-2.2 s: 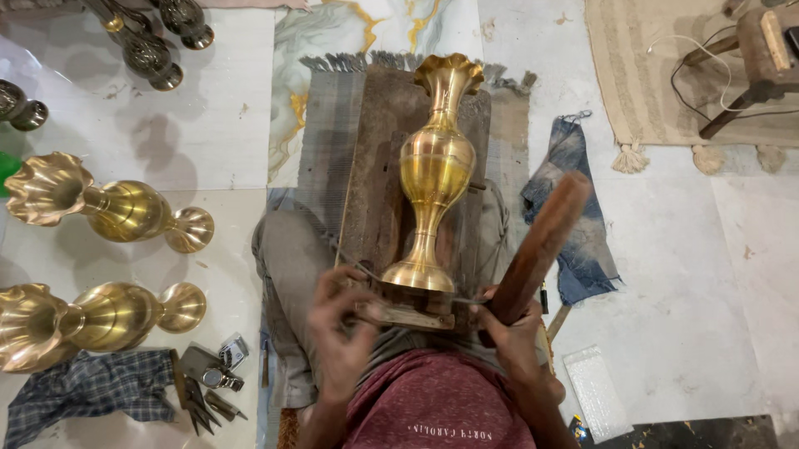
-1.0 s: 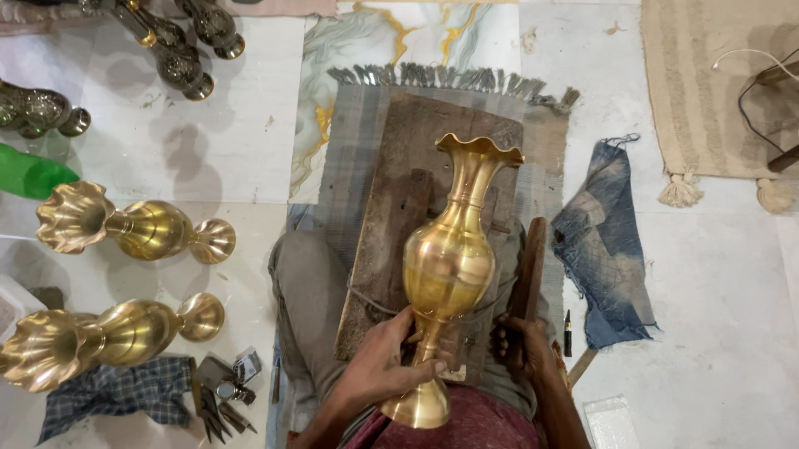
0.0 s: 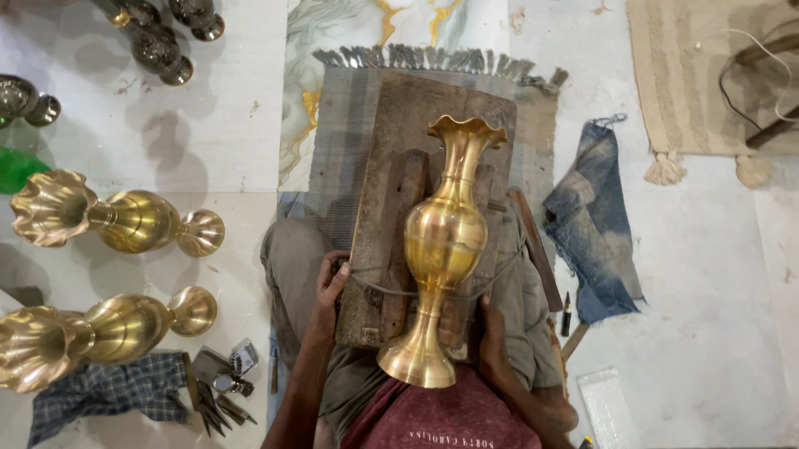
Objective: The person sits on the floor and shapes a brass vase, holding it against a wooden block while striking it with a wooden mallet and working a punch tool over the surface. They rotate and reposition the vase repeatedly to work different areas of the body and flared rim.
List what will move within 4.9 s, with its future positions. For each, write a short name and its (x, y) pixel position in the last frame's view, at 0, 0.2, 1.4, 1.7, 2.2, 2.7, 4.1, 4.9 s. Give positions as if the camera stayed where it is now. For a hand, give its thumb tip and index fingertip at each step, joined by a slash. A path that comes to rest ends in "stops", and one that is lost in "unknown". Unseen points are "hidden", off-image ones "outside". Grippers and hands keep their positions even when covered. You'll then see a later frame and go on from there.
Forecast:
brass vase with ruffled rim: (446, 239) (446, 239) (446, 239) (461, 235) (455, 237) stops
slim metal punch tool: hidden hidden hidden hidden (544, 253) (522, 240) (506, 226) (503, 224)
left hand: (347, 262)/(353, 253) (352, 272)/(351, 257) (363, 299)/(361, 270) (490, 349)/(519, 334) (484, 368)/(477, 359) (472, 361)/(469, 344) (466, 350)/(458, 336) (466, 345)/(458, 330)
right hand: (486, 293)/(455, 297) (491, 286)/(468, 299) (529, 299)/(531, 281) (508, 347)/(481, 309) (515, 245)/(518, 231) (494, 227)/(496, 222) (472, 212)/(490, 222) (470, 209)/(491, 221)

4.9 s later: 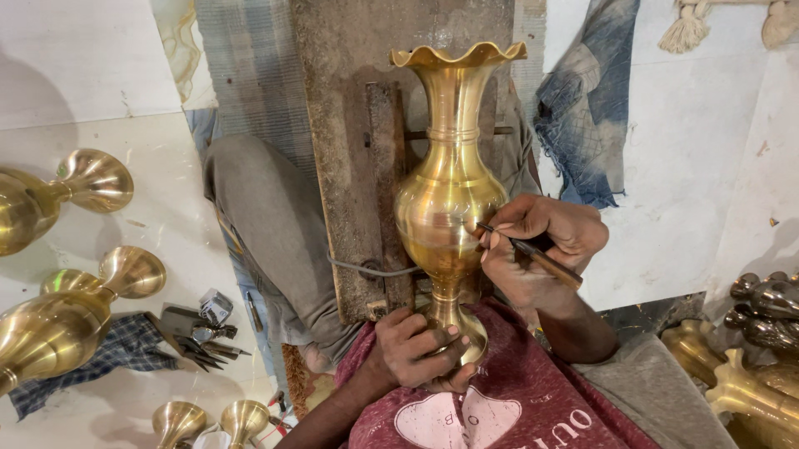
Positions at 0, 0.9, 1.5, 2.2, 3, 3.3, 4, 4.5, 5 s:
brass vase with ruffled rim: (451, 218) (451, 213) (452, 213) (452, 217) (451, 214) (453, 220) (515, 302) (565, 335) (569, 326)
slim metal punch tool: (532, 254) (528, 268) (529, 284) (523, 298) (520, 310) (555, 241) (621, 329) (693, 348) (698, 313)
left hand: (471, 359)/(462, 344) (472, 362)/(463, 347) (473, 361)/(463, 348) (472, 360)/(463, 347) (468, 361)/(458, 350) (444, 332)/(446, 327) (553, 434)/(464, 271) (571, 442)/(475, 325) (562, 415)/(541, 321)
right hand: (484, 225)/(514, 244) (487, 233)/(504, 248) (495, 256)/(506, 264) (478, 276)/(503, 280) (479, 283)/(501, 281) (540, 222)/(544, 212) (576, 349)/(601, 256) (618, 424)/(670, 243) (594, 407)/(678, 223)

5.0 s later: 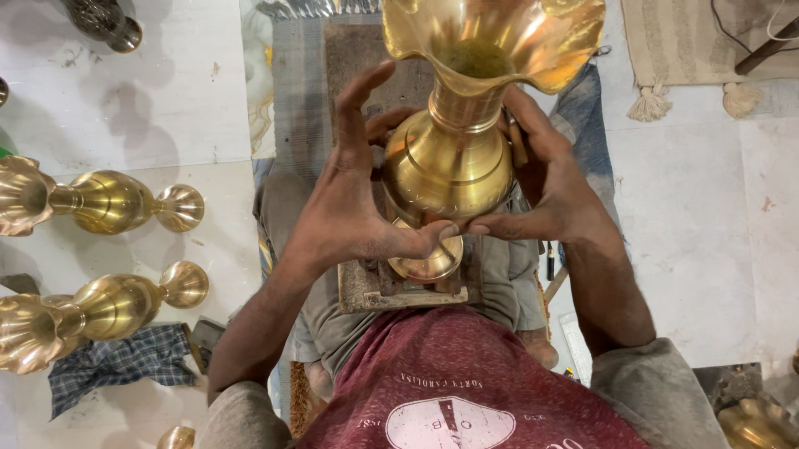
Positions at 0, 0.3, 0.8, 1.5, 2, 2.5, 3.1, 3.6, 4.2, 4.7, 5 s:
brass vase with ruffled rim: (449, 168) (449, 166) (459, 176) (465, 193) (445, 281) (446, 280) (443, 280) (443, 280) (442, 282) stops
slim metal punch tool: (516, 140) (512, 136) hidden hidden hidden (543, 274) (517, 258) (510, 266) (511, 272) (515, 282) (516, 268)
left hand: (449, 232)/(377, 76) (447, 232)/(387, 70) (461, 289)/(404, 81) (448, 245)/(433, 146) (428, 345)/(423, 357) (434, 343)/(422, 355) (434, 340)/(422, 353) (434, 344)/(422, 357) (427, 353)/(428, 343) (437, 345)/(413, 354) (509, 374)/(455, 392)
right hand: (476, 234)/(489, 85) (473, 232)/(478, 85) (472, 256)/(470, 154) (507, 250)/(492, 126) (486, 334)/(482, 315) (565, 288)/(534, 270) (496, 262)/(478, 253) (483, 275)/(484, 270) (472, 276)/(485, 278) (473, 281)/(495, 281) (490, 265)/(496, 262)

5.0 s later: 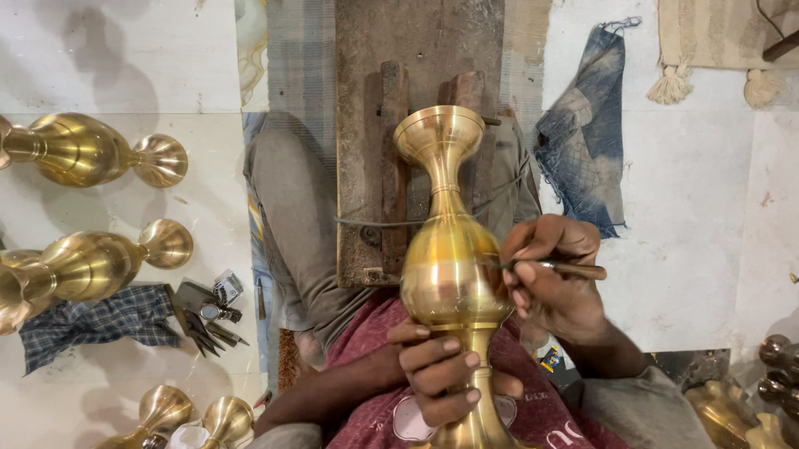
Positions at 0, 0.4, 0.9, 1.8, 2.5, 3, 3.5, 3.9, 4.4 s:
brass vase with ruffled rim: (456, 272) (426, 296) (456, 215) (441, 198) (433, 197) stops
slim metal punch tool: (553, 267) (620, 312) (523, 262) (505, 234) (496, 244) (493, 251) (491, 263) (492, 272) (491, 281)
left hand: (530, 375)/(475, 394) (322, 237)/(299, 170) (448, 148)/(485, 131) (453, 142)/(459, 124) stops
right hand: (523, 260)/(530, 258) (598, 297)/(603, 286) (503, 253)/(509, 248) (471, 217)/(496, 223) (461, 221)/(484, 231) (457, 231)/(483, 238) (456, 243)/(478, 248) (462, 250)/(480, 257) (463, 256)/(478, 265)

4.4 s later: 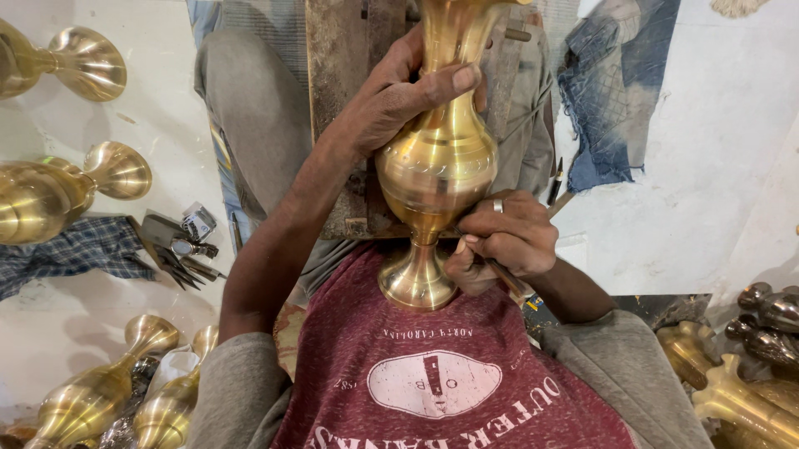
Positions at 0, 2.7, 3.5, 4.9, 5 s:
brass vase with ruffled rim: (437, 162) hidden (772, 232) stops
brass vase with ruffled rim: (12, 60) (248, 24) (442, 144) (448, 162) (447, 162)
slim metal punch tool: (498, 268) hidden (529, 190) (502, 178) (497, 185)

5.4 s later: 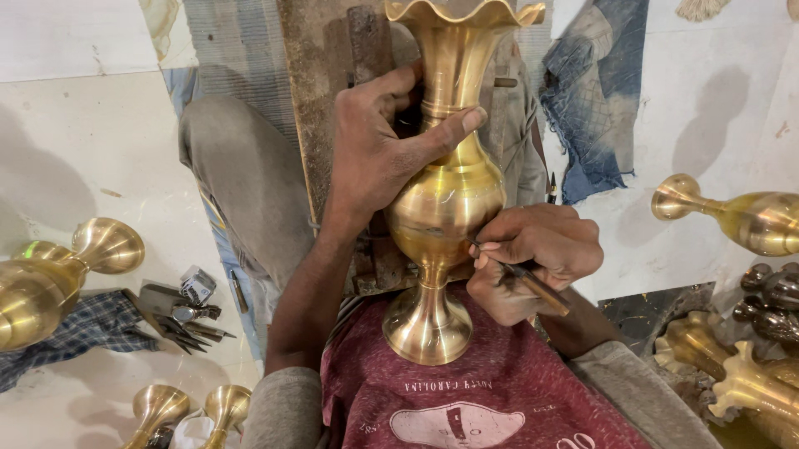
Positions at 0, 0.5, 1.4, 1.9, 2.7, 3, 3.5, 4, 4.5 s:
brass vase with ruffled rim: (444, 206) (446, 209) (444, 212) (446, 213) (518, 265) (588, 267) (595, 322) (605, 365) (609, 400)
slim metal punch tool: (524, 278) (523, 287) (509, 297) (534, 290) (626, 313) (681, 311) (709, 338) hidden hidden
left hand: (477, 116)/(454, 95) (477, 123)/(453, 100) (476, 123)/(450, 102) (446, 106)/(430, 78) (526, 374)/(427, 203) outside/(533, 173) outside/(500, 220) outside/(570, 264) outside/(595, 310)
right hand: (483, 244)/(494, 249) (476, 259)/(491, 263) (468, 271)/(488, 276) (481, 287)/(484, 265) (592, 294)/(614, 194) (642, 319)/(708, 156) (638, 402)/(721, 174) (630, 437)/(790, 152) outside/(763, 181)

